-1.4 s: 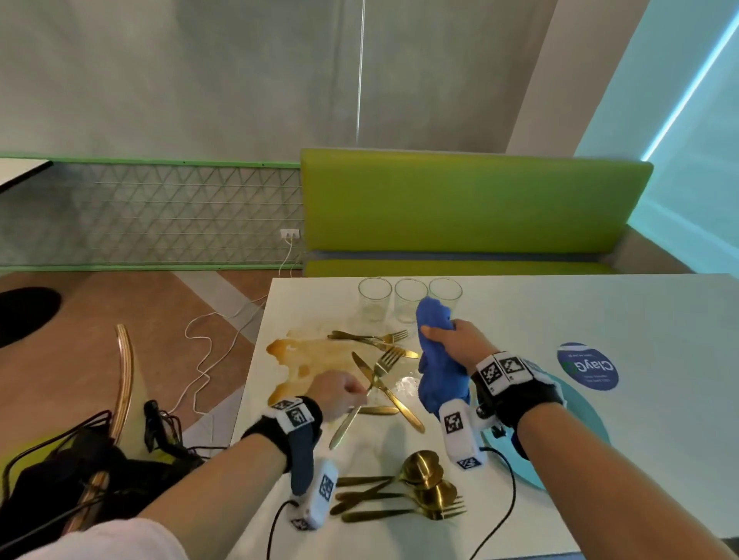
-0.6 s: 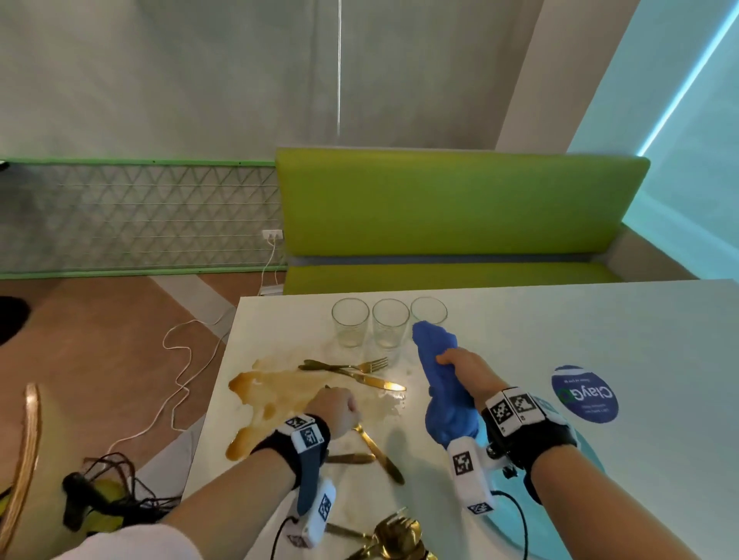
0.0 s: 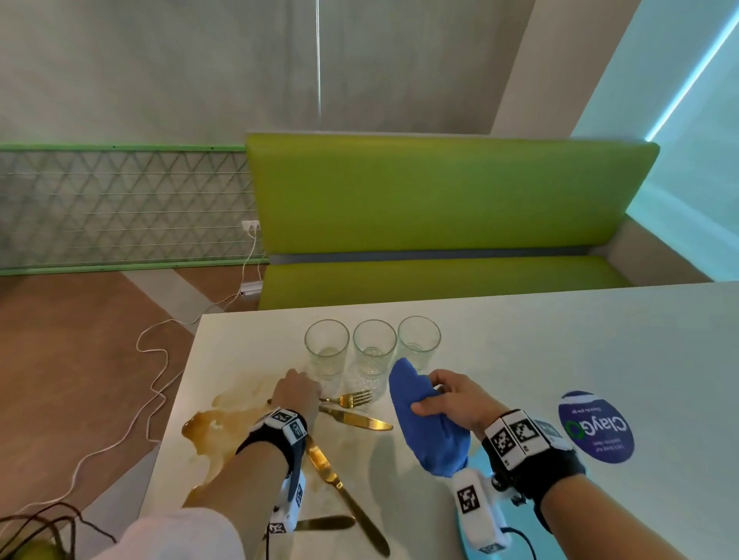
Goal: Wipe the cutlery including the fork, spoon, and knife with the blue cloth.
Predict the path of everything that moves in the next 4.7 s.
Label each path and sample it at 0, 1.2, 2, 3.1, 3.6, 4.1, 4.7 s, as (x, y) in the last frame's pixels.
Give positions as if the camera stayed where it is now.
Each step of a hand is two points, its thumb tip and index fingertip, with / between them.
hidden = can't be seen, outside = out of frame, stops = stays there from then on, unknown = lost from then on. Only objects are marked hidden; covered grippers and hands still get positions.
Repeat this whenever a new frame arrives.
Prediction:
blue cloth: (425, 420) (390, 391) (430, 379) (355, 405) (379, 440) (382, 502) (387, 508)
gold fork: (323, 401) hidden (295, 471) (326, 454) (358, 464) (358, 481) (363, 497)
left hand: (311, 388)/(317, 390) (352, 437)/(356, 455) (302, 453)/(314, 459) (339, 449)/(350, 452) (391, 511)/(391, 529) (373, 458)/(374, 461) (374, 454)/(374, 458)
right hand: (407, 409)/(418, 394) (376, 376)/(416, 391) (441, 345)/(440, 360) (348, 384)/(342, 407) (365, 435)/(369, 456) (371, 465)/(370, 486) (370, 495)/(376, 506)

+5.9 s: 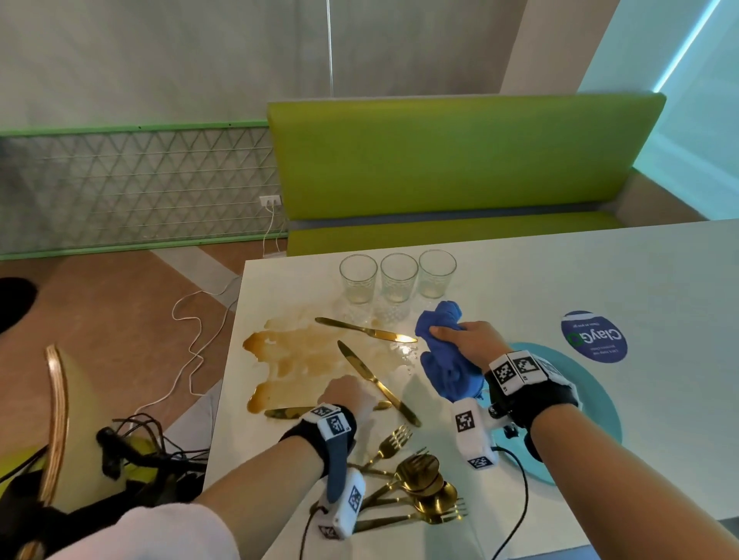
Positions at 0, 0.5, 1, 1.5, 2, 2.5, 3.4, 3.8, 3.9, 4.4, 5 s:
blue cloth: (445, 353) (463, 334) (461, 333) (423, 309) (441, 298) (412, 338) (434, 349) (419, 352) (421, 353) (440, 333) (430, 330)
gold knife: (379, 383) (377, 368) (375, 368) (414, 318) (411, 368) (397, 317) (322, 392) (363, 471) (365, 470) (352, 473) (352, 473)
gold knife: (323, 410) (323, 410) (323, 410) (323, 410) (323, 410) (323, 410) (323, 410) (323, 410) (323, 410) (331, 403) (331, 369)
left hand: (373, 397)/(366, 402) (383, 374)/(383, 383) (381, 379)/(376, 385) (414, 325)/(421, 333) (419, 348)/(417, 363) (396, 322)/(408, 324) (325, 393)/(322, 390) (353, 479)/(353, 466) (357, 473)/(356, 460) (351, 403)/(349, 399) (340, 368)/(347, 363)
right hand: (429, 327)/(437, 339) (446, 313)/(454, 320) (446, 313)/(450, 332) (415, 303)/(413, 316) (426, 282)/(435, 291) (403, 313)/(408, 325) (410, 341)/(425, 339) (394, 339)/(408, 339) (396, 338)/(411, 338) (459, 296)/(447, 315) (412, 315)/(423, 322)

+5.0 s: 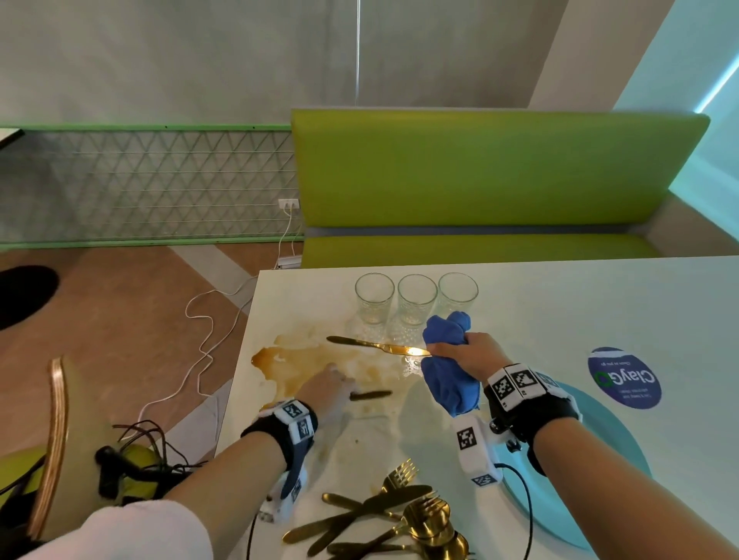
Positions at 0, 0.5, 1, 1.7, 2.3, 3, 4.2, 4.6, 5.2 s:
blue cloth: (448, 364) (378, 362) (404, 385) (401, 350) (422, 320) (411, 373) (442, 401) (461, 380) (486, 352)
gold knife: (341, 397) (369, 359) (358, 337) (377, 321) (409, 316) (396, 340) (366, 509) (359, 517) (359, 517)
left hand: (350, 395)/(357, 389) (359, 335)/(364, 332) (349, 324)/(348, 325) (352, 327)/(358, 329) (383, 338)/(386, 339) (367, 340)/(373, 358) (361, 515)/(353, 508) (367, 408)/(361, 400) (361, 343)/(360, 351)
right hand: (429, 347)/(441, 355) (363, 355)/(375, 364) (391, 384)/(401, 390) (421, 320)/(407, 332) (417, 299)/(411, 290) (386, 361)/(397, 362) (415, 395)/(436, 393) unknown

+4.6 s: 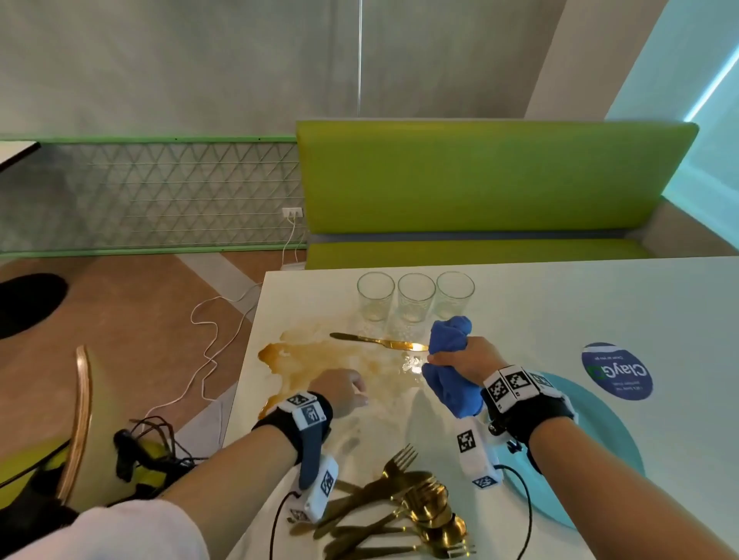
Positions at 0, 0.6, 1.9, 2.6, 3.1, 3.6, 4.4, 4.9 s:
blue cloth: (458, 367) (481, 343) (423, 350) (466, 319) (420, 332) (414, 332) (410, 379) (437, 392)
gold knife: (380, 341) (385, 333) (401, 338) (390, 348) (407, 323) (408, 304) (386, 331) (353, 335)
left hand: (368, 397)/(362, 390) (363, 338)/(362, 347) (401, 352)/(402, 354) (391, 350)/(395, 352) (399, 340)/(409, 336) (399, 365)/(400, 374) (392, 325)/(399, 325) (364, 331)/(362, 333)

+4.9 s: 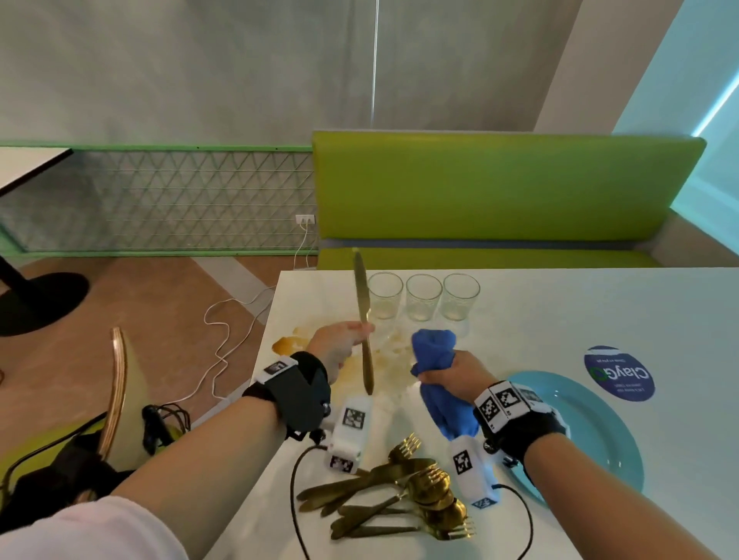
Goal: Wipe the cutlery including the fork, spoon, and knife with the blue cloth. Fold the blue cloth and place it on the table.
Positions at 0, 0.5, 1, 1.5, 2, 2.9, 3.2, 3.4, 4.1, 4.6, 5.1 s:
blue cloth: (441, 382) (462, 381) (429, 395) (399, 375) (382, 335) (376, 350) (332, 384) (294, 431) (287, 444) (299, 442) (292, 449)
gold knife: (364, 322) (398, 478) stops
left hand: (373, 322)/(371, 325) (399, 482)/(397, 472) (401, 377)/(392, 362) (377, 349)/(370, 346) (383, 304)/(368, 294) (332, 341)/(326, 333) (293, 378)/(291, 371) (256, 389)/(261, 379) (245, 422)/(244, 423) (264, 448)/(280, 415) (245, 416)/(252, 411)
right hand: (413, 371)/(417, 374) (435, 359)/(445, 358) (410, 383)/(420, 354) (402, 371)/(419, 312) (405, 332)/(415, 273) (422, 315)/(425, 302) (391, 369)/(389, 358) (355, 393)/(355, 380) (338, 444)/(329, 428) (329, 453)/(309, 437) (331, 423)/(330, 418)

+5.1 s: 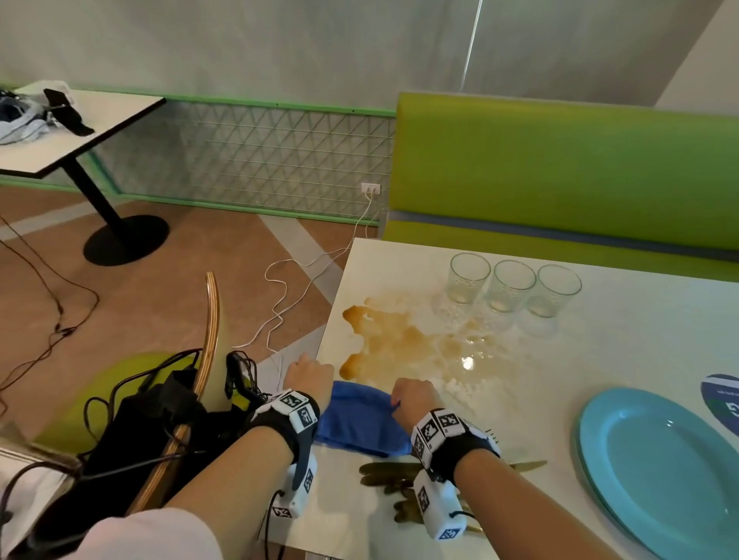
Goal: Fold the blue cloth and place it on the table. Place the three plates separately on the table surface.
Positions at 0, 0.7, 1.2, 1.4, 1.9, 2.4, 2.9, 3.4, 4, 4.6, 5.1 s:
blue cloth: (360, 420) (380, 404) stops
light blue plate: (670, 470) (670, 470) (670, 470) (665, 478) (700, 460) outside outside outside outside stops
light blue plate: hidden hidden hidden hidden hidden outside (738, 337) outside outside outside (709, 517)
light blue plate: hidden hidden hidden hidden hidden outside (725, 340) outside outside (653, 350) (617, 377)
left hand: (317, 379)/(322, 375) (372, 367)/(372, 353) (590, 430)/(564, 399) (599, 437)/(570, 426) (628, 421)/(639, 424) (719, 347)/(716, 365) (679, 304)/(645, 311) (708, 325)/(680, 332) outside (627, 302)/(598, 314) (580, 320)/(561, 334)
right hand: (402, 402)/(399, 396) (447, 388)/(450, 365) outside outside outside outside outside outside outside outside outside

